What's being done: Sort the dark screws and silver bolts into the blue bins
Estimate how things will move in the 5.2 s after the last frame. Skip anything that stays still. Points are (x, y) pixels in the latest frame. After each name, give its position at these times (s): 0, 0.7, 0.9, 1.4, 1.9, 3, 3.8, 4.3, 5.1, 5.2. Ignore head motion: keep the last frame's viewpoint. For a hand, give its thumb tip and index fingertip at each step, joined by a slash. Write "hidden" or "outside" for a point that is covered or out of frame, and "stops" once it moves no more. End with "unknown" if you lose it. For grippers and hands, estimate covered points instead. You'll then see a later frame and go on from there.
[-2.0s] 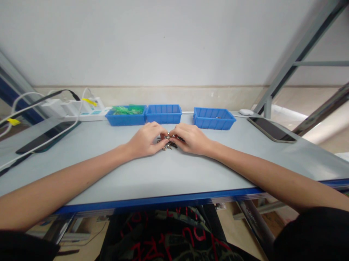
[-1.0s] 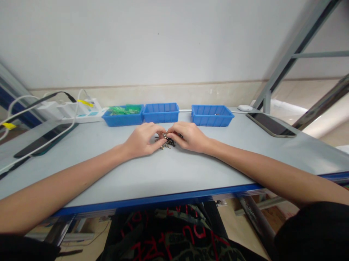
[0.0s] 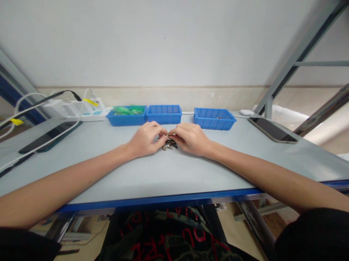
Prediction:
small metal screw: (168, 135) (168, 135) (168, 135) (168, 134) (167, 135) (168, 134) (168, 136) (167, 136) (181, 116) (196, 105)
right hand: (172, 137)/(170, 136) (171, 138)/(171, 138) (171, 138)/(171, 137) (171, 137)/(172, 137) (171, 137)/(170, 136) (171, 137)/(170, 135) (171, 138)/(172, 137) (172, 138)/(168, 136) (184, 118)/(184, 119) (199, 107)/(198, 109)

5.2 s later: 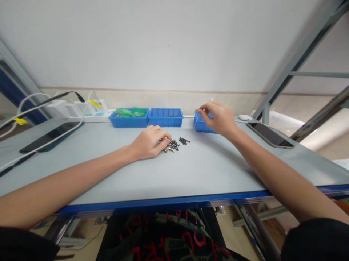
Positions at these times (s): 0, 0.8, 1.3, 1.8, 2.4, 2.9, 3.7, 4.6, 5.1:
right hand: (200, 112)/(199, 113) (226, 107)/(224, 108) (194, 132)/(191, 133) (189, 144)/(193, 142) (190, 144)/(190, 142) (191, 142)/(191, 143) (192, 140)/(189, 142) (194, 138)/(193, 136) (195, 134)/(194, 136)

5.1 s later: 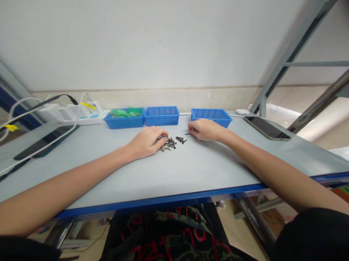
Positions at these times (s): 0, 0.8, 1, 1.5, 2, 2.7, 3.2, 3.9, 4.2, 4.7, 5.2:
long dark screw: (188, 133) (188, 131) (186, 131) (185, 132) (183, 132) (169, 144) (169, 142) (168, 138) stops
left hand: (167, 139)/(167, 137) (150, 120)/(151, 124) (144, 146)/(144, 146) (156, 140)/(155, 141) (157, 132)/(157, 132) (169, 148)/(166, 145) (166, 143)/(164, 144) (163, 139)/(162, 139) stops
right hand: (192, 131)/(191, 133) (192, 132)/(191, 132) (192, 131)/(190, 132) (190, 131)/(189, 132) (188, 131)/(188, 132) (176, 143)/(175, 145) (171, 145)/(171, 143) (172, 142)/(173, 140) stops

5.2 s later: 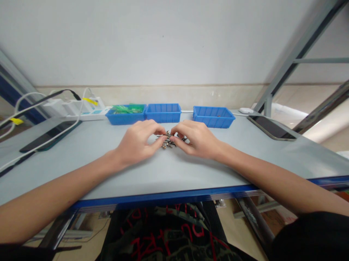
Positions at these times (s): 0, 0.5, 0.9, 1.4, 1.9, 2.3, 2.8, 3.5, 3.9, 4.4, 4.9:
right hand: (173, 139)/(172, 136) (172, 139)/(171, 135) (173, 137)/(174, 135) (175, 133)/(175, 132) (175, 134)/(176, 134) (176, 132)/(175, 133) (176, 134)/(176, 133) (175, 134)/(176, 134) (174, 135)/(175, 135) stops

